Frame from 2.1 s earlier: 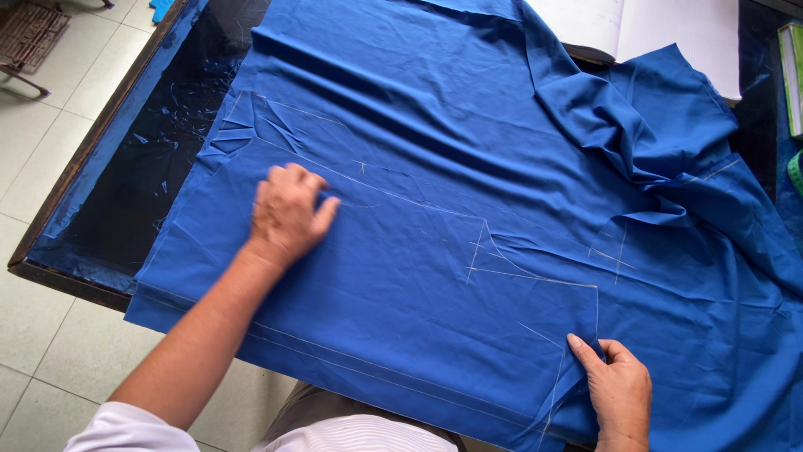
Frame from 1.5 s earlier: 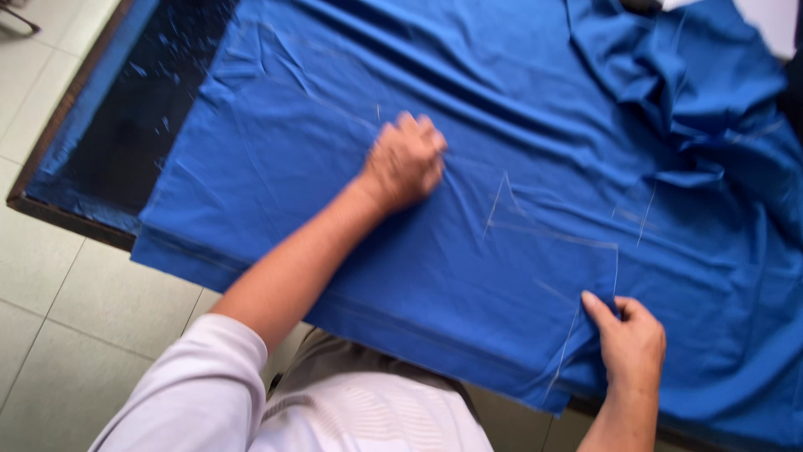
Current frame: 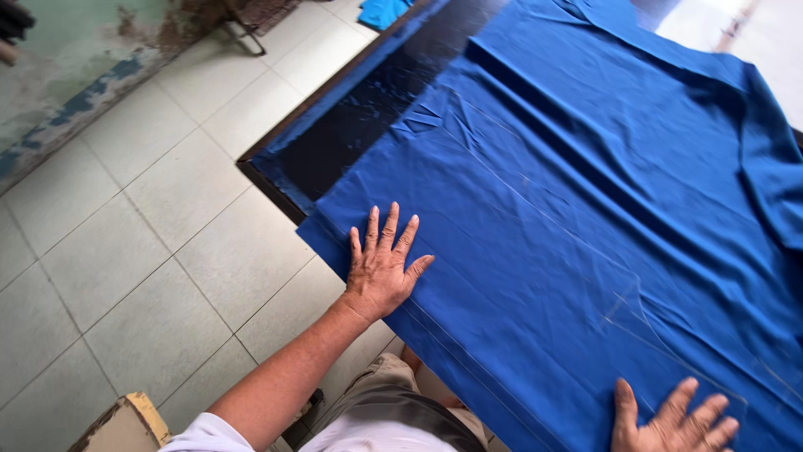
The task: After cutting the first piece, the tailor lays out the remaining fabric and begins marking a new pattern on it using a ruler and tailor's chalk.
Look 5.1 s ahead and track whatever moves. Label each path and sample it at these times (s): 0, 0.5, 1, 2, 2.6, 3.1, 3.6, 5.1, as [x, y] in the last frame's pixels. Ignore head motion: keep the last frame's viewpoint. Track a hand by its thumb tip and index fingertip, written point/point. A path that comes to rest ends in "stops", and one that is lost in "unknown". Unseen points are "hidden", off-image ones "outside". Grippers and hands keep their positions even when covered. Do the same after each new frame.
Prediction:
left hand: [430, 264]/[416, 222] [386, 233]/[355, 198] [450, 187]/[446, 174] [484, 208]/[466, 186] [522, 284]/[537, 241] [628, 448]/[664, 449] outside/[717, 449] outside

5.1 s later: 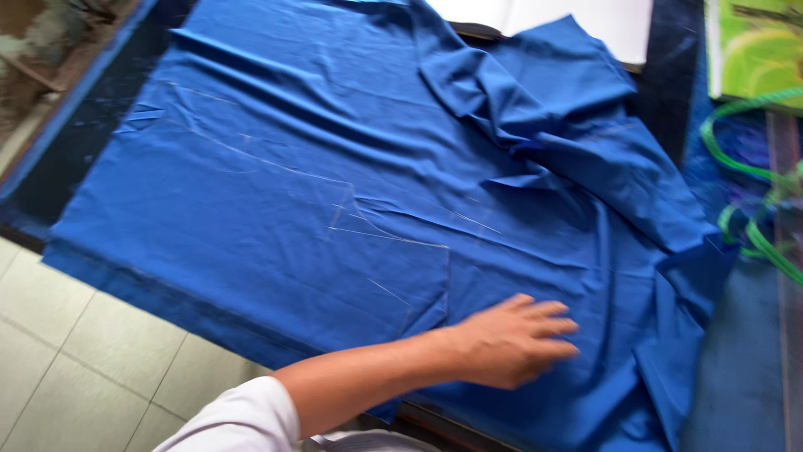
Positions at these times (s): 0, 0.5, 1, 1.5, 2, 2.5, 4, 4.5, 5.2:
clear ruler with red markings: [790, 220] [703, 288] [636, 340] [477, 268] [520, 263] [552, 269] [331, 180] [142, 277] [299, 265]
yellow tailor's chalk: hidden hidden outside [457, 428] [515, 385] [559, 399] [336, 324] [423, 321] [580, 357]
left hand: [539, 368]/[568, 359] [314, 212]/[306, 208] [246, 327]/[272, 314] [290, 393]/[323, 356] [339, 393]/[360, 364] [399, 367]/[413, 351] [190, 209]/[207, 202] [254, 134]/[258, 110] [335, 271]/[320, 272]

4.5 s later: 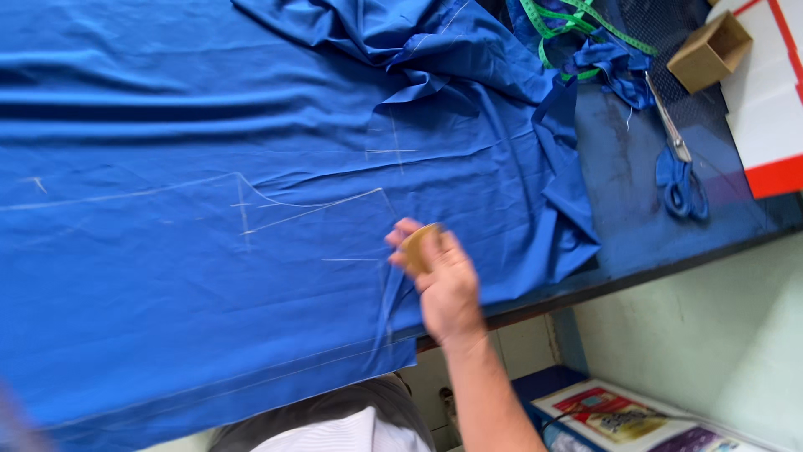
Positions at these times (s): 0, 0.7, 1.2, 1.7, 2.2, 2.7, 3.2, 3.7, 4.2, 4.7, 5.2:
clear ruler with red markings: [11, 424] [267, 268] [234, 249] [207, 252] [202, 250] [200, 246] [204, 246] [246, 341] [247, 313] [253, 348] [252, 352]
yellow tailor's chalk: [422, 249] [534, 208] [579, 267] [483, 214] [438, 162] [424, 169] [426, 174] [500, 230] [517, 234] [500, 239] [494, 245]
left hand: [93, 144]/[72, 108] [299, 258]/[282, 268] [278, 240]/[259, 242] [264, 232]/[240, 235] [256, 234]/[232, 238] [258, 230]/[231, 235] [263, 229]/[236, 237] [298, 320]/[275, 333] [288, 297]/[291, 268] [320, 331]/[329, 299] [317, 333]/[322, 306]
right hand: [433, 239]/[414, 233] [542, 201]/[522, 199] [589, 256]/[575, 260] [478, 221]/[473, 221] [433, 172]/[438, 180] [425, 177]/[433, 186] [428, 185]/[435, 191] [496, 238]/[498, 250] [510, 238]/[509, 240] [495, 245]/[493, 246] [490, 253]/[494, 263]

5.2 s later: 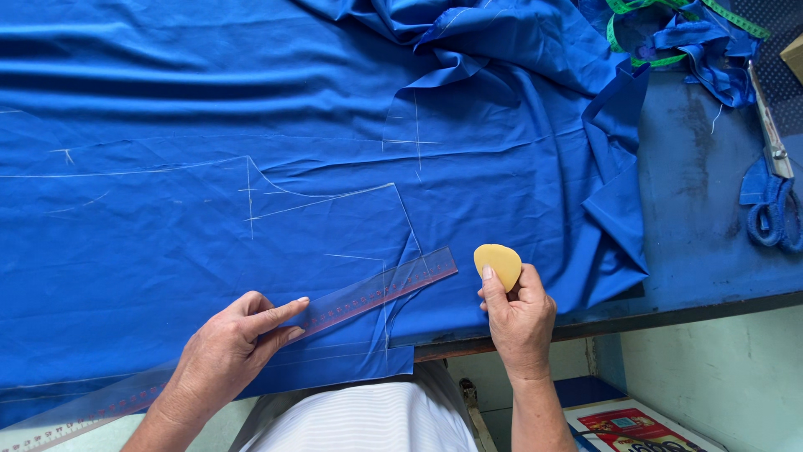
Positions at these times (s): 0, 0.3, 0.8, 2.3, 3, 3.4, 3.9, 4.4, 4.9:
clear ruler with red markings: [226, 352] [225, 350] [226, 349] [221, 352] [214, 355] [298, 202] [399, 243] [418, 302] [419, 308]
yellow tailor's chalk: [497, 266] [532, 260] [515, 264] [513, 264] [496, 264] [538, 319] [458, 390] [470, 410] [464, 391]
left hand: [296, 338]/[306, 309] [296, 336]/[305, 308] [294, 337]/[304, 308] [293, 337]/[302, 308] [284, 333]/[297, 303] [117, 47]/[124, 14] [370, 282]/[359, 224] [386, 279]/[374, 212] [412, 274]/[407, 207]
right hand: [489, 275]/[494, 285] [520, 268]/[523, 273] [503, 273]/[510, 282] [504, 271]/[506, 276] [490, 272]/[492, 271] [514, 331]/[521, 304] [450, 399]/[450, 384] [466, 414]/[465, 408] [460, 397]/[462, 385]

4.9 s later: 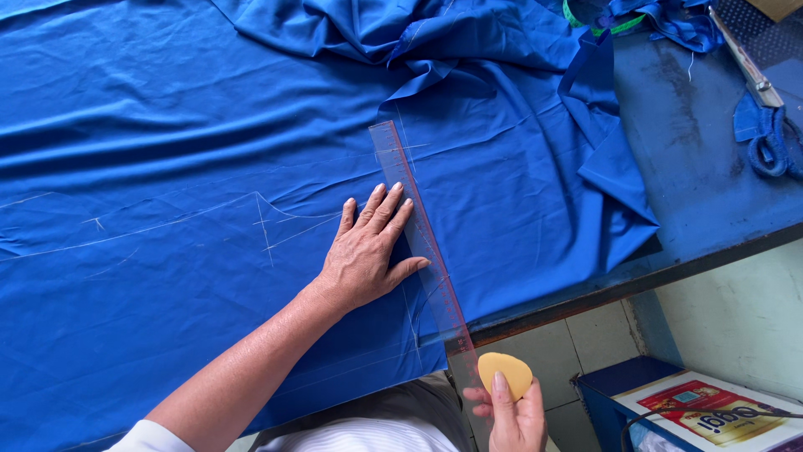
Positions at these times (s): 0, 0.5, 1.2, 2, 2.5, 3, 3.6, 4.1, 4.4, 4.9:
clear ruler with red markings: [443, 301] [446, 299] [443, 300] [444, 301] [442, 297] [440, 295] [344, 237] [283, 363] stops
yellow tailor's chalk: [504, 377] [508, 370] [506, 367] [507, 368] [502, 370] [505, 368] [486, 300] [545, 253] [507, 247] [481, 262]
left hand: [428, 268]/[412, 206] [429, 266]/[413, 205] [425, 263]/[410, 206] [426, 264]/[410, 210] [426, 262]/[411, 207] [427, 263]/[413, 208] [341, 147]/[339, 122] [345, 338]/[348, 306] [348, 338]/[351, 311] [354, 337]/[359, 310]
right hand: [501, 382]/[502, 372] [505, 377]/[502, 366] [503, 372]/[500, 362] [503, 374]/[500, 367] [499, 377]/[498, 366] [501, 375]/[497, 365] [489, 313]/[480, 292] [540, 258]/[537, 261] [502, 259]/[507, 267] [482, 267]/[491, 277]

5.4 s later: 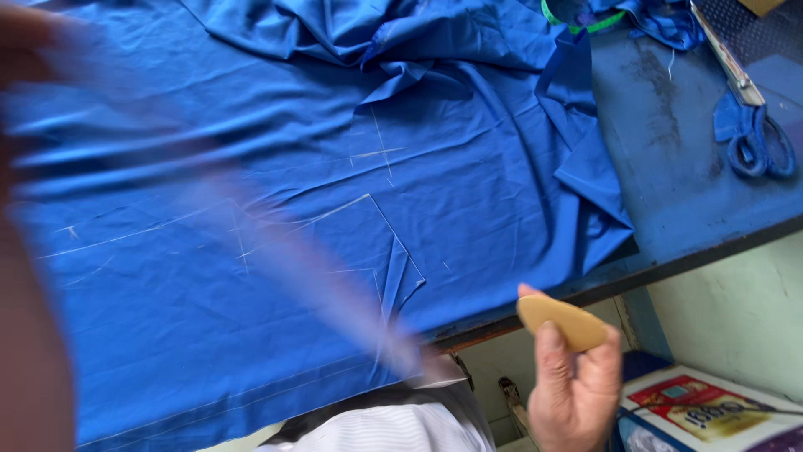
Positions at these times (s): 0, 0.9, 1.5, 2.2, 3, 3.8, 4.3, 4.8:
clear ruler with red markings: [326, 337] [442, 282] [432, 269] [433, 276] [413, 295] [280, 275] [189, 260] outside
yellow tailor's chalk: [562, 323] [526, 333] [386, 151] [509, 354] [445, 283] [395, 311] [360, 329] [429, 195]
right hand: [545, 336]/[553, 317] [524, 340]/[523, 341] [385, 164]/[402, 167] [512, 364]/[506, 354] [444, 296]/[456, 312] unknown

